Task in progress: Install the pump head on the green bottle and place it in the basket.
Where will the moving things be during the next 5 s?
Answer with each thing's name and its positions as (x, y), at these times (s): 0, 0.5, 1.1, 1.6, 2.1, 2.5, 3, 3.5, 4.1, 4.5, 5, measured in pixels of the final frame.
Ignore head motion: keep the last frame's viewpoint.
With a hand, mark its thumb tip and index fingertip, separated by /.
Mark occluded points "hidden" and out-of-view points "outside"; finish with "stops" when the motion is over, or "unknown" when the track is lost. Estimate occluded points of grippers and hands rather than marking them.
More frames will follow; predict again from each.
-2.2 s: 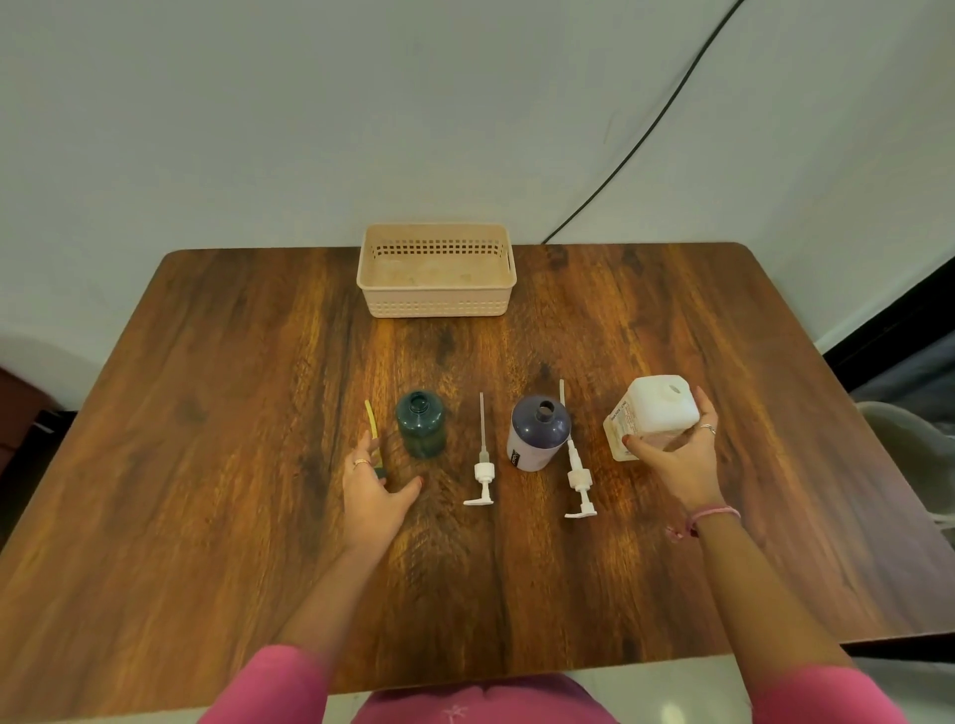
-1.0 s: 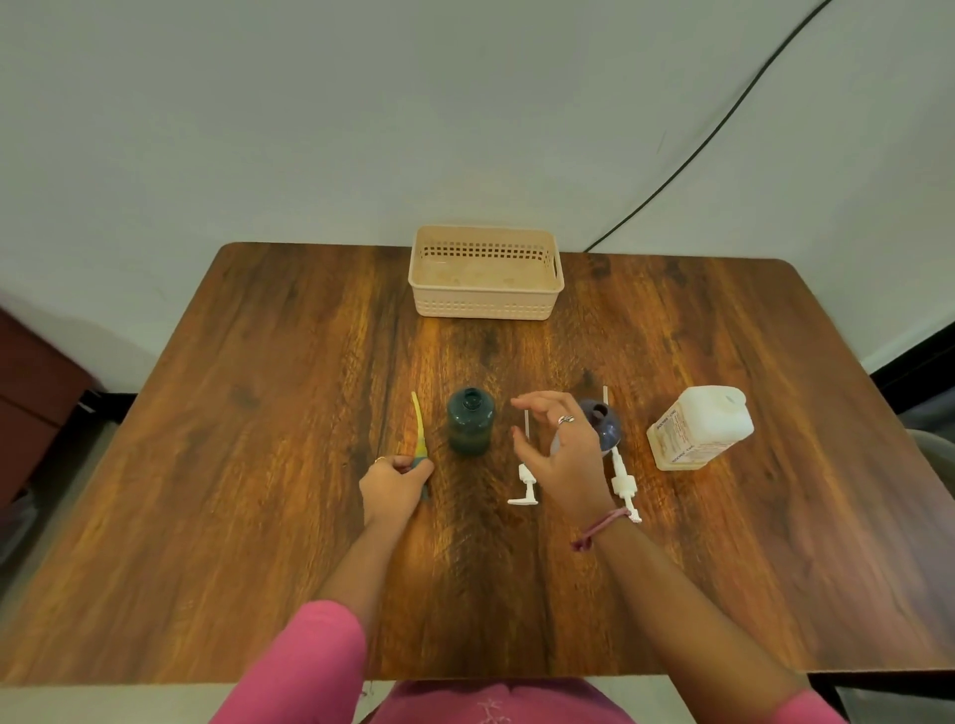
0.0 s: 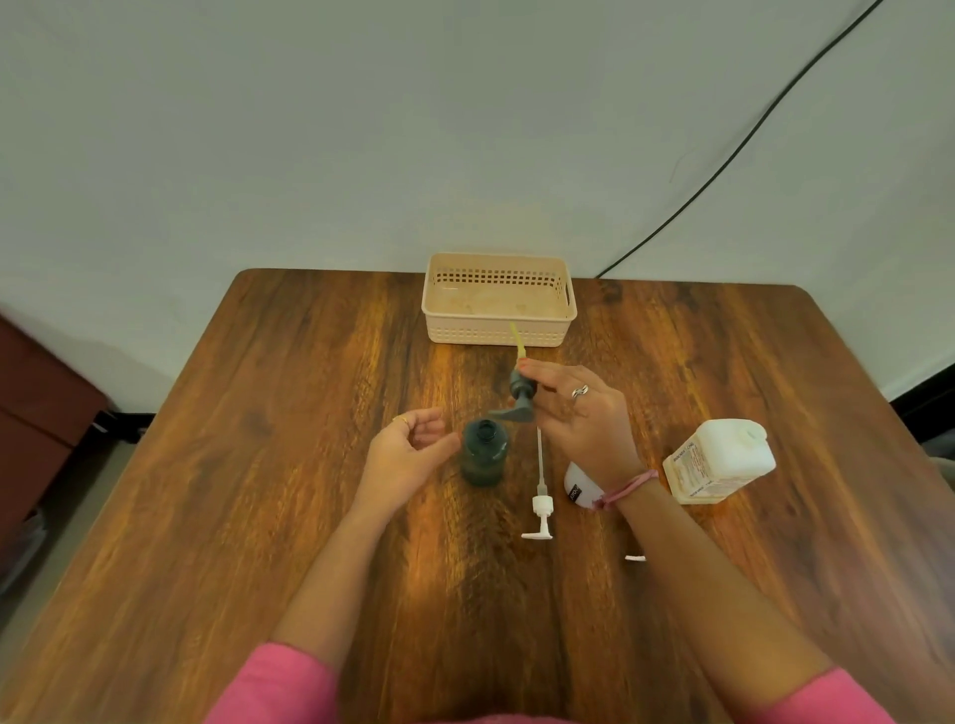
green bottle: (483, 451) (483, 446) (477, 414) (514, 338) (577, 283) (619, 254) (637, 240) (642, 245) stops
green pump head with yellow tube: (522, 385) (557, 366) (583, 294) (614, 170) (639, 124) (658, 122) (668, 127) (669, 141) (666, 135) (663, 142) (675, 130)
left hand: (458, 438)/(443, 414) (505, 478)/(468, 427) (507, 437)/(465, 398) (546, 366)/(488, 323) (618, 308)/(558, 253) (661, 279)/(596, 219) (682, 259)/(611, 198) (685, 266)/(615, 205) (682, 265)/(606, 202) (679, 270)/(606, 211) (679, 270)/(611, 209)
right hand: (524, 401)/(527, 364) (553, 382)/(562, 350) (572, 299)/(577, 283) (597, 179)/(611, 158) (631, 135)/(634, 114) (651, 127)/(648, 115) (657, 136)/(666, 126) (683, 153)/(660, 112) (664, 149)/(657, 117) (672, 161)/(654, 123) (679, 148)/(664, 106)

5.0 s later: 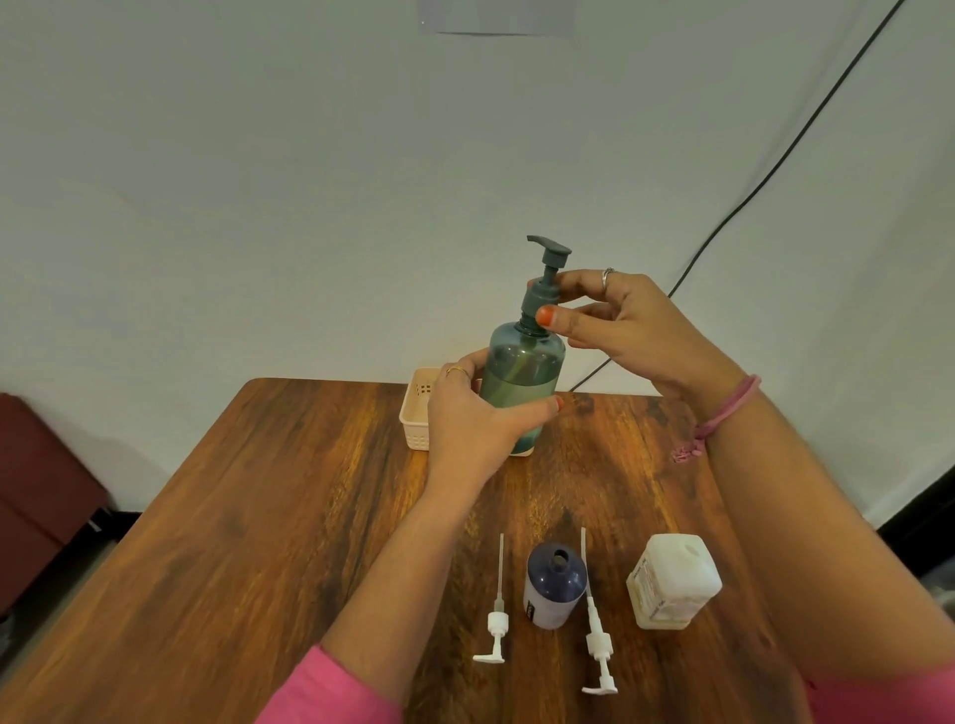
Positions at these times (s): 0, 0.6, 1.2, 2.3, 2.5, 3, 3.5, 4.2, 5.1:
green bottle: (521, 382) (519, 382) (518, 384) (511, 390) (512, 392) (511, 396) (513, 402) (509, 410) (502, 416)
green pump head with yellow tube: (540, 299) (537, 305) (535, 308) (526, 320) (529, 321) (529, 327) (533, 334) (523, 342) (518, 349)
left hand: (560, 399)/(507, 350) (560, 397)/(505, 349) (558, 399)/(504, 348) (554, 404)/(497, 354) (556, 406)/(499, 356) (554, 412)/(498, 362) (553, 422)/(502, 371) (545, 429)/(499, 380) (533, 441)/(500, 388)
right hand: (540, 312)/(530, 283) (535, 326)/(525, 290) (523, 325)/(522, 304) (525, 334)/(519, 310) (522, 337)/(521, 308) (520, 347)/(506, 322) (499, 348)/(521, 330) (506, 356)/(517, 338) (504, 360)/(502, 335)

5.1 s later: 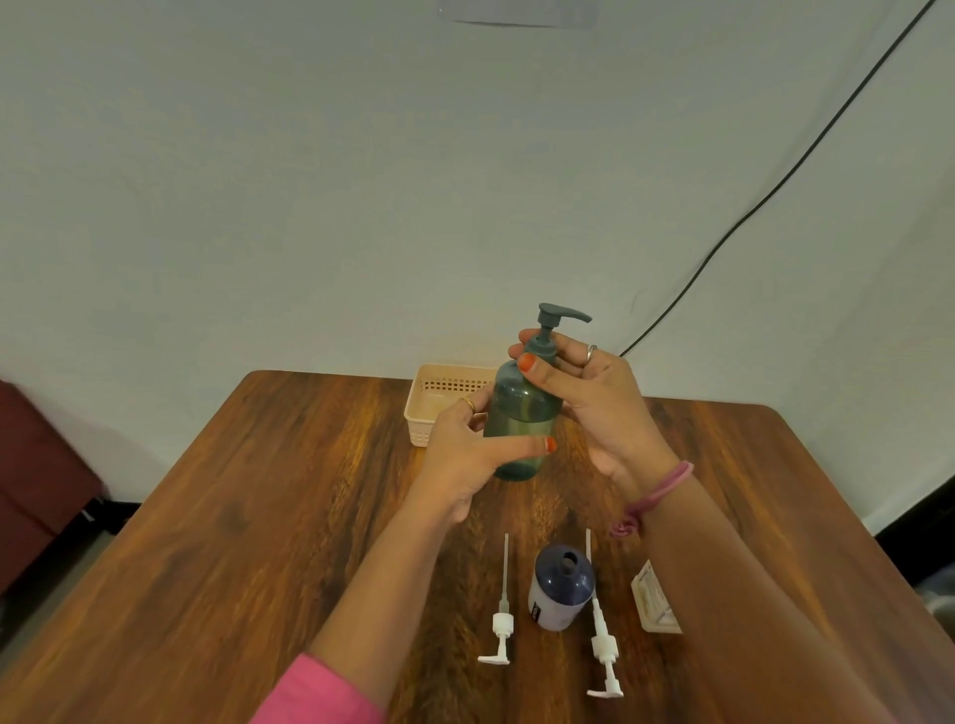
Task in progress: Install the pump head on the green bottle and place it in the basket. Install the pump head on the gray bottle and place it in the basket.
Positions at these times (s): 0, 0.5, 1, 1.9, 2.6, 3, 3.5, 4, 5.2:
green bottle: (521, 418) (509, 406) (478, 395) (447, 386) (436, 395) stops
green pump head with yellow tube: (539, 349) (520, 344) (490, 346) (452, 360) (442, 374) stops
white pump head with straight tube: (503, 622) (503, 622) (503, 622) (503, 622) (503, 622) (503, 622) (503, 622) (510, 633) (626, 474)
left hand: (552, 444)/(516, 389) (533, 433)/(495, 380) (501, 426)/(456, 372) (388, 470)/(386, 452) (377, 477)/(377, 461) (387, 487)/(386, 471) (425, 556)/(422, 533) (442, 592)/(436, 569) (595, 619)/(551, 551)
right hand: (525, 361)/(523, 335) (493, 415)/(525, 359) (463, 394)/(500, 360) (435, 389)/(462, 372) (429, 404)/(453, 384) (439, 406)/(464, 387) (481, 556)/(475, 533) (511, 633)/(494, 620) (629, 475)/(624, 456)

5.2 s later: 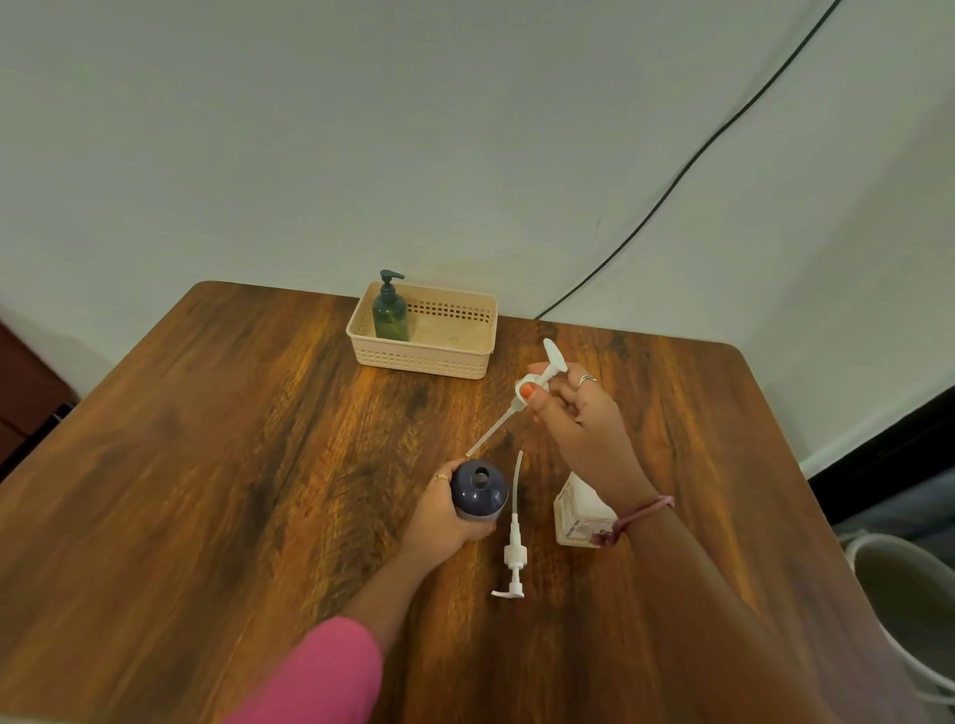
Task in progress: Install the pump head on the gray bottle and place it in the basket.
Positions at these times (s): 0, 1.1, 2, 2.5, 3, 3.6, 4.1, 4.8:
gray bottle with dark blue top: (477, 494) (448, 366) (443, 334) (440, 338) (433, 344) (424, 336) (431, 336) (438, 338)
white pump head with straight tube: (530, 388) (478, 242) (454, 245) (451, 254) (446, 264) (435, 259) (442, 263) (451, 269)
left hand: (501, 528)/(470, 466) (483, 384)/(430, 312) (479, 343)/(422, 270) (473, 349)/(419, 277) (468, 351)/(417, 281) (460, 344)/(404, 273) (466, 343)/(409, 275) (473, 346)/(416, 278)
right hand: (529, 388)/(530, 370) (477, 237)/(467, 216) (442, 242)/(444, 222) (427, 270)/(452, 240) (406, 278)/(438, 238) (419, 279)/(431, 244) (425, 276)/(429, 251) (429, 281)/(434, 250)

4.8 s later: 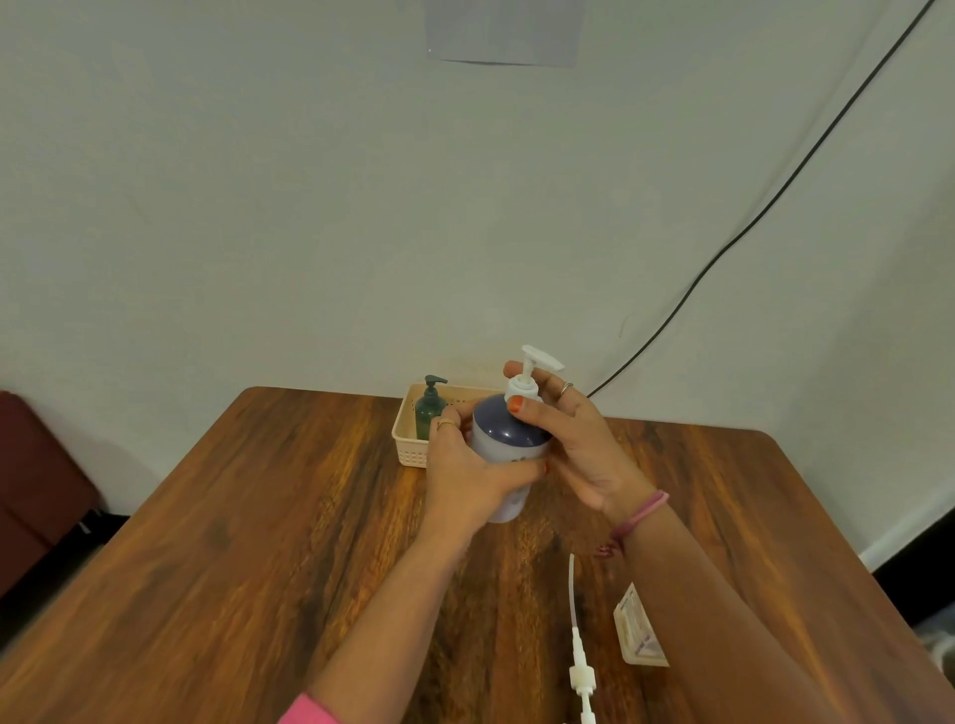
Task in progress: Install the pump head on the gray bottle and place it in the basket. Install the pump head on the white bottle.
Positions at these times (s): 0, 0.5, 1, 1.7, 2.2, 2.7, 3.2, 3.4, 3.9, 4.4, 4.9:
gray bottle with dark blue top: (507, 452) (495, 456) (490, 466) (482, 457) (479, 440) (483, 421) (503, 394) (502, 405) (495, 421) stops
white pump head with straight tube: (522, 391) (513, 401) (514, 399) (511, 402) (494, 387) (499, 378) (511, 365) (507, 378) (497, 399) stops
left hand: (548, 462)/(490, 400) (546, 460)/(475, 415) (505, 517)/(487, 447) (517, 504)/(467, 435) (503, 486)/(454, 424) (500, 457)/(461, 408) (443, 435)/(432, 415) (436, 447)/(431, 430) (436, 470)/(435, 454) (442, 483)/(441, 466) (467, 530)/(468, 511)
right hand: (509, 406)/(505, 374) (488, 414)/(503, 394) (507, 411)/(496, 385) (504, 411)/(500, 389) (472, 470)/(506, 400) (462, 439)/(500, 393) (488, 408)/(513, 374) (489, 417)/(512, 388) (484, 433)/(507, 405) (498, 429)/(518, 410) (541, 488)/(546, 476)

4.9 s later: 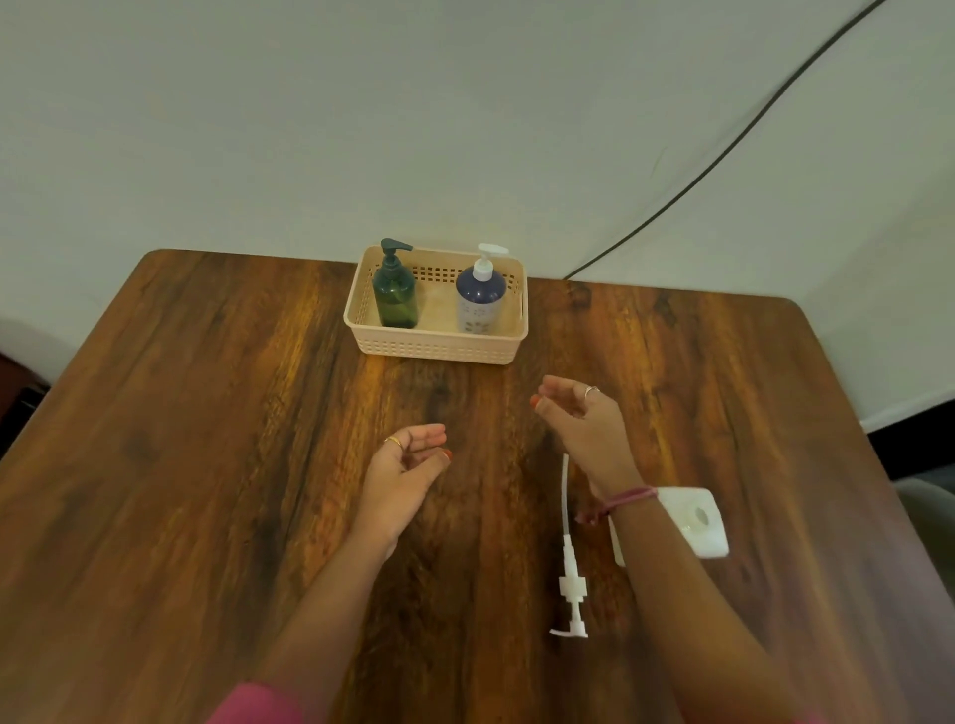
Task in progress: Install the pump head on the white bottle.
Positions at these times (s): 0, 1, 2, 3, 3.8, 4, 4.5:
white pump head with long curved tube: (573, 587) (575, 586) (834, 438) (920, 382) (843, 455) (851, 466) (868, 480)
white square bottle: (679, 525) (679, 525) (669, 533) (661, 514) (720, 513) (727, 521) (722, 522)
left hand: (444, 453)/(445, 429) (511, 553)/(510, 522) (688, 578)/(620, 478) (705, 548)/(654, 460) (800, 561)/(714, 430) (801, 569)/(727, 444) (803, 572)/(715, 438)
right hand: (538, 398)/(544, 380) (596, 610)/(552, 573) (838, 452)/(820, 413) (934, 400)/(898, 338) (830, 483)/(823, 423) (836, 503)/(841, 425) (883, 532)/(854, 419)

